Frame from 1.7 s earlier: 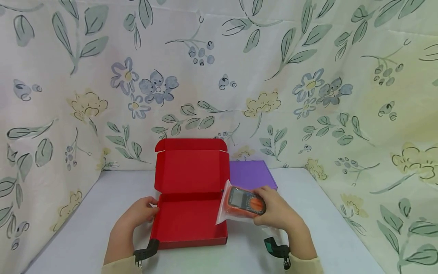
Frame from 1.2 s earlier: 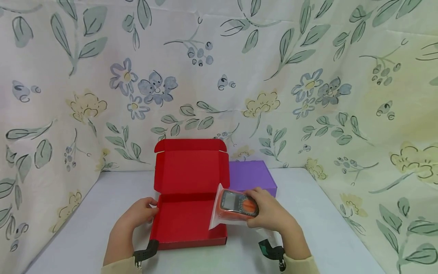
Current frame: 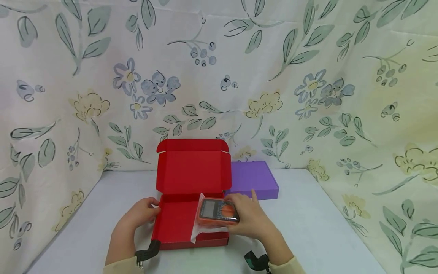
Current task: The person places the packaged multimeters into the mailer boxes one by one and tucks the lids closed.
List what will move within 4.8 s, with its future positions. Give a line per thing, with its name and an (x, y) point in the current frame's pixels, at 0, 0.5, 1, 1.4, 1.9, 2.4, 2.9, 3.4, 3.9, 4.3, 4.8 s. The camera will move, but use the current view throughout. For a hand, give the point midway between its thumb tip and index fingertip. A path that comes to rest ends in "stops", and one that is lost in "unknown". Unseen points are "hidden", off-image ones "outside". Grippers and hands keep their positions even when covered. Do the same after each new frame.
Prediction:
orange multimeter in plastic bag: (222, 212) (220, 212) (217, 214) (216, 215) (211, 217) (208, 216) (206, 215) (202, 215) (198, 216) (197, 216) (195, 216)
right hand: (226, 215) (222, 215) (220, 217) (218, 218) (219, 221) (222, 222) (219, 218) (214, 217) (210, 218) (209, 219) (207, 218)

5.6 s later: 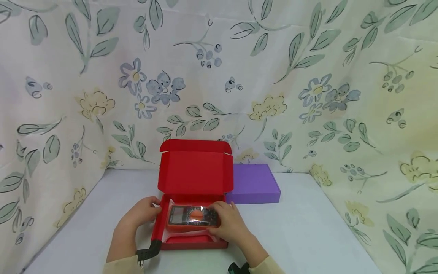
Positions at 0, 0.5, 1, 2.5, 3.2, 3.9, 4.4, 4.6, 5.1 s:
red mailer box: (194, 199) (194, 199) (194, 199) (194, 199) (193, 203) (192, 213) (191, 217) stops
left hand: (161, 210) (160, 207) (157, 193) (158, 181) (154, 185) (151, 186) (154, 192) (156, 195) (159, 205)
right hand: (207, 220) (206, 218) (225, 199) (226, 195) (230, 195) (228, 197) (229, 199) (229, 199) (223, 208)

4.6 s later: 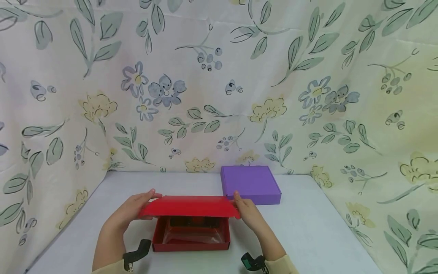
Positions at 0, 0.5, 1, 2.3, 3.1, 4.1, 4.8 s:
red mailer box: (192, 218) (191, 221) (191, 222) (191, 228) stops
left hand: (157, 196) (160, 207) (160, 210) (157, 233) (153, 244) stops
right hand: (230, 200) (223, 210) (223, 213) (221, 235) stops

